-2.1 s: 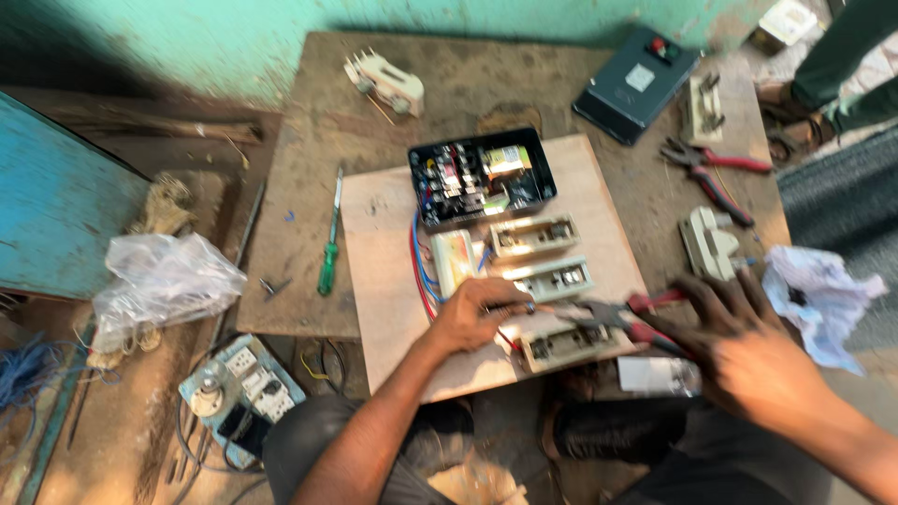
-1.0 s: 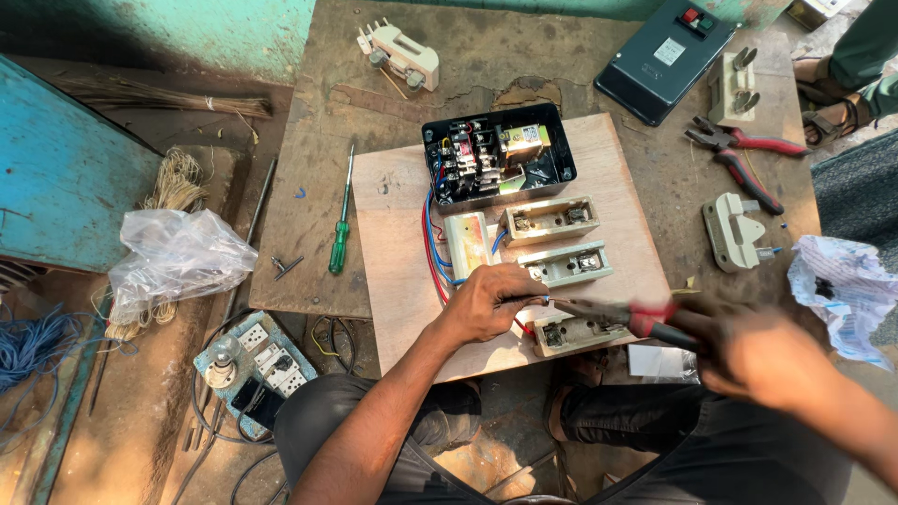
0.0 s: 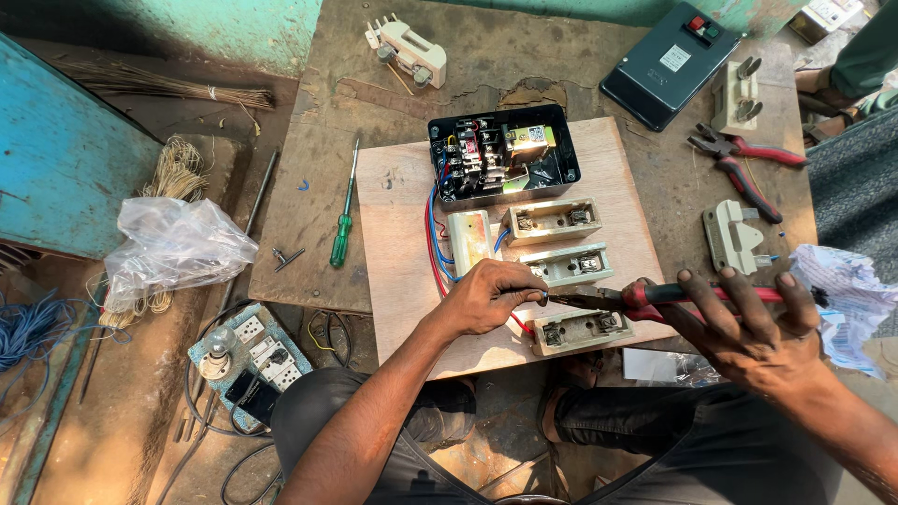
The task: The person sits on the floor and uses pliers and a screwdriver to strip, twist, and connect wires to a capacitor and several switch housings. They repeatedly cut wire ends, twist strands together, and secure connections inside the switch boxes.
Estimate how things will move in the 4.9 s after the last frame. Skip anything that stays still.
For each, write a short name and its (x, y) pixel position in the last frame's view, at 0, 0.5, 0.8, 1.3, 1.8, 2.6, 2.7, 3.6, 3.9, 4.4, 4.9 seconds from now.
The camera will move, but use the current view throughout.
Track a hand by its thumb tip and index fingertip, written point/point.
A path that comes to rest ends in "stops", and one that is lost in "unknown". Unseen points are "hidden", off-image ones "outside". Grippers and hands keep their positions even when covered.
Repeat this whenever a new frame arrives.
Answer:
red-handled combination pliers: (629, 302) (648, 328) (627, 302) (645, 308) (635, 307) (638, 311) (636, 310) (611, 333) (608, 336) (596, 348) (596, 340)
blue wire pair: (443, 265) (438, 265) (442, 265) (445, 262) (442, 266) (446, 269) (445, 268) (459, 275) stops
left hand: (536, 295)/(545, 290) (532, 295)/(538, 284) (534, 294)/(545, 286) (533, 295)/(542, 283) (532, 297)/(546, 285) (526, 299)/(543, 288) (527, 299)/(544, 286) (547, 286)/(562, 268) (544, 286)/(560, 270) stops
right hand: (686, 324)/(667, 296) (733, 366)/(674, 314) (711, 339)/(648, 283) (753, 360)/(685, 302) (725, 353)/(662, 294) (722, 358)/(671, 305) (716, 359)/(673, 308) (634, 402)/(630, 359) (628, 402)/(625, 355) (651, 448)/(584, 369) (638, 432)/(587, 369)

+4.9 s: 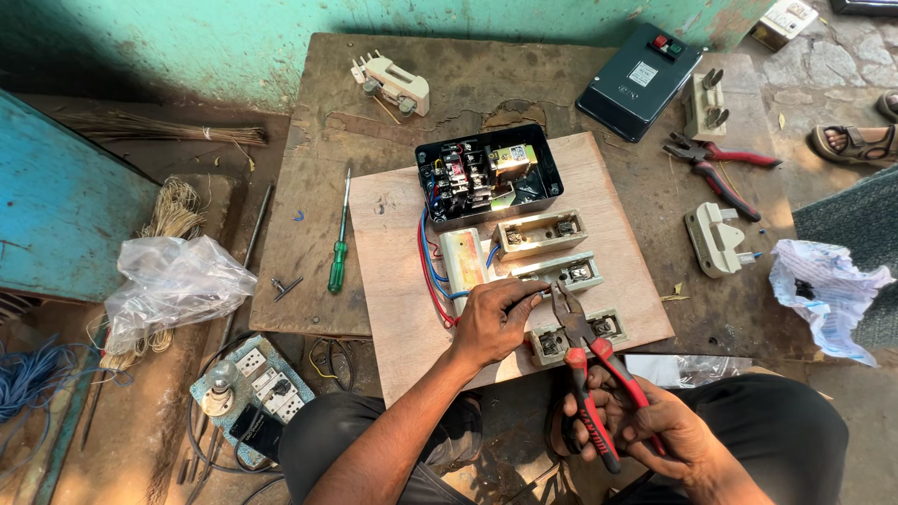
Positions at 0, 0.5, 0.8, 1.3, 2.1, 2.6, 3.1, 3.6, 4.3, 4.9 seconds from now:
red-handled combination pliers: (588, 351) (595, 357) (590, 345) (587, 346) (589, 336) (588, 337) (705, 275) (678, 280) stops
green-handled screwdriver: (341, 240) (341, 240) (341, 240) (341, 240) (341, 240) (341, 240) (341, 240) (341, 240) (347, 210) (414, 291)
blue wire pair: (457, 295) (456, 298) (456, 295) (455, 295) (454, 295) (448, 301) (508, 296) (508, 302) (488, 291) (490, 293)
left hand: (537, 302)/(544, 287) (534, 291)/(537, 280) (539, 298)/(539, 289) (539, 298)/(543, 288) (538, 290)/(540, 282) (534, 283)/(538, 281) (507, 310)/(502, 287) (506, 309)/(506, 289) (364, 225)/(344, 221) (450, 308)/(472, 273)
right hand: (637, 438)/(583, 380) (647, 441)/(591, 377) (629, 423)/(593, 365) (615, 422)/(590, 359) (609, 410)/(583, 369) (606, 392)/(596, 365) (698, 312)/(724, 300) (537, 309)/(531, 290) (553, 300)/(548, 292) (560, 307)/(535, 303)

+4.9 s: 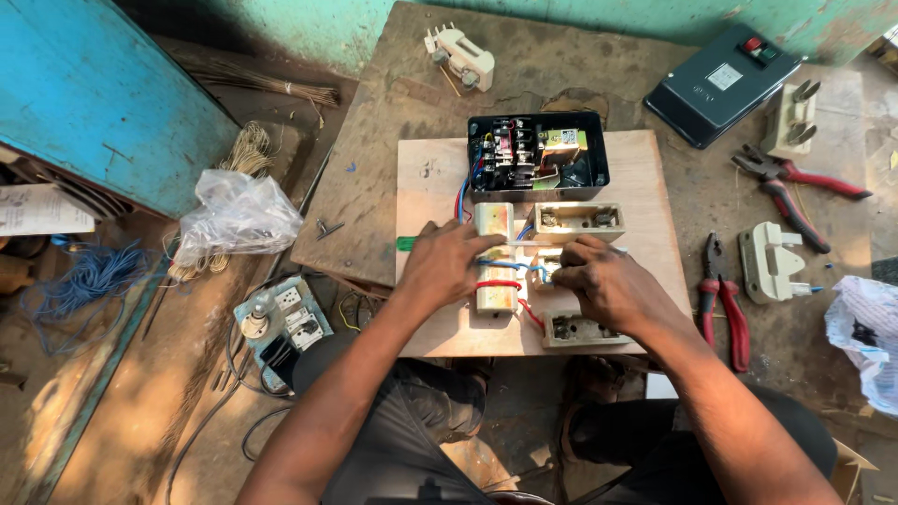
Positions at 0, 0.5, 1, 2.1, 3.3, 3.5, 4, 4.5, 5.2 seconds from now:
green-handled screwdriver: (438, 245) (448, 243) (444, 242) (442, 244) (451, 253) (452, 252) (454, 250) (447, 252) (454, 255)
blue wire pair: (511, 265) (525, 262) (525, 262) (526, 263) (534, 265) (540, 261) (540, 264) (527, 261) (534, 264)
left hand: (470, 272)/(498, 243) (522, 275)/(511, 259) (517, 270)/(510, 255) (513, 264)/(511, 253) (534, 272)/(526, 260) (538, 269)/(527, 257) (537, 277)/(530, 264) (532, 263)/(525, 255) (536, 273)/(528, 262)
right hand: (576, 291)/(553, 283) (563, 253)/(559, 237) (568, 259)/(568, 244) (538, 282)/(538, 277) (555, 275)/(583, 276) (579, 298)/(566, 279) (589, 276)/(576, 264) (547, 295)/(544, 293) (556, 283)/(539, 244)

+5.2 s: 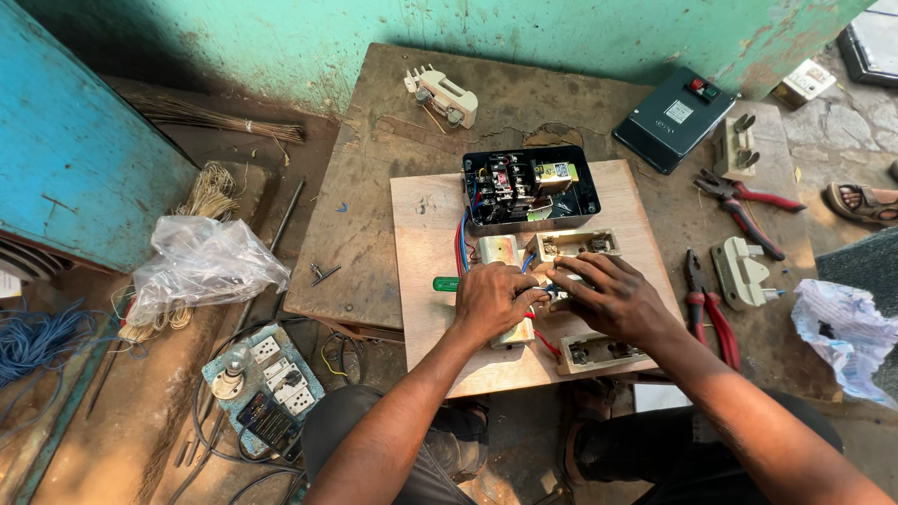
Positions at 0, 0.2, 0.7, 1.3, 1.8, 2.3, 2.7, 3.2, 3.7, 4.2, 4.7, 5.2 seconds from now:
green-handled screwdriver: (471, 286) (472, 282) (473, 283) (468, 282) (469, 281) (466, 284) (466, 275) (464, 283) (350, 267) (379, 229) stops
blue wire pair: (544, 288) (546, 285) (546, 288) (542, 286) (546, 283) (539, 280) (543, 276) (535, 281) (519, 294) (540, 277) (545, 285) (539, 279)
left hand: (547, 296)/(534, 286) (541, 293)/(533, 284) (545, 293)/(537, 284) (539, 297)/(532, 286) (539, 288)/(529, 281) (540, 287)/(533, 275) (539, 287)/(534, 273) (529, 290)/(530, 273) (407, 257)/(406, 243) (532, 286)/(534, 262) (531, 295)/(546, 273) (549, 284)/(539, 274)
right hand: (569, 304)/(551, 269) (565, 296)/(555, 264) (558, 293)/(574, 303) (580, 309)/(549, 273) (576, 310)/(557, 272) (562, 303)/(546, 264) (554, 283)/(548, 264) (552, 296)/(541, 271) (552, 292)/(545, 276) (551, 294)/(546, 275) (550, 295)/(553, 286) (550, 296)/(554, 283)

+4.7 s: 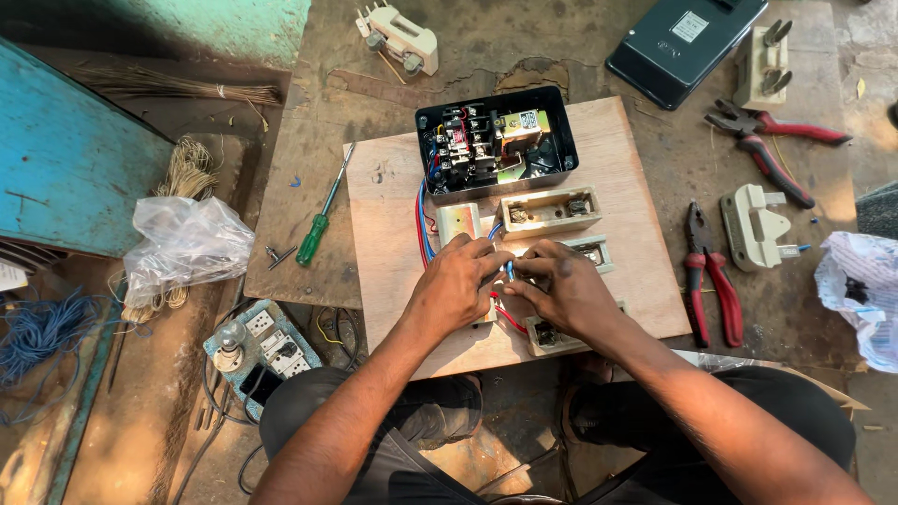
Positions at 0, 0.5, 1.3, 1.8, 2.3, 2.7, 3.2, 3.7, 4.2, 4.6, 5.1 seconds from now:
blue wire pair: (508, 268) (506, 263) (507, 288) (496, 302) (461, 271) (483, 277) (495, 295) (558, 290) (537, 232) (493, 243) (462, 261)
left hand: (491, 281)/(507, 255) (507, 270)/(499, 257) (507, 291)/(510, 271) (500, 287)/(496, 271) (505, 286)/(492, 283) (492, 281)/(486, 283) (493, 277)/(489, 275) (502, 289)/(489, 280) (508, 275)/(502, 258) (474, 261)/(460, 254) (337, 205)/(325, 198)
right hand: (513, 280)/(520, 267) (514, 280)/(519, 265) (520, 283)/(510, 273) (512, 285)/(502, 271) (582, 272)/(573, 246) (584, 286)/(581, 260) (568, 303)/(557, 275) (633, 254)/(634, 217) (642, 225)/(643, 205) (520, 250)/(513, 226) (561, 198)/(553, 163)

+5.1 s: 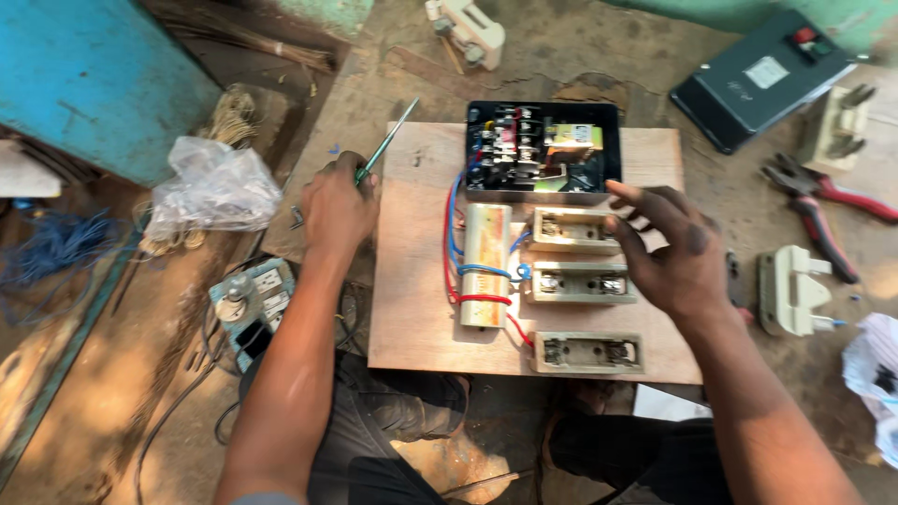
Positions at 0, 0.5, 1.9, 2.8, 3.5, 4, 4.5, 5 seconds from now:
green-handled screwdriver: (368, 168) (580, 207) (583, 264) (594, 262) (602, 269) (589, 261) (659, 254) (646, 281)
blue wire pair: (491, 271) (491, 271) (551, 276) (500, 268) (509, 265) (500, 264) (544, 264) (544, 274)
left hand: (373, 178)/(363, 169) (565, 273)/(576, 231) (562, 275)/(572, 260) (563, 280)/(581, 259) (585, 288)/(591, 261) (576, 278)/(584, 258) (539, 269)/(534, 254) (534, 283)/(529, 266)
right hand: (607, 217)/(607, 177) (578, 257)/(582, 236) (581, 275)/(589, 228) (588, 280)/(613, 239) (591, 293)/(604, 247) (605, 274)/(608, 250) (669, 238)/(673, 217) (553, 270)/(549, 254)

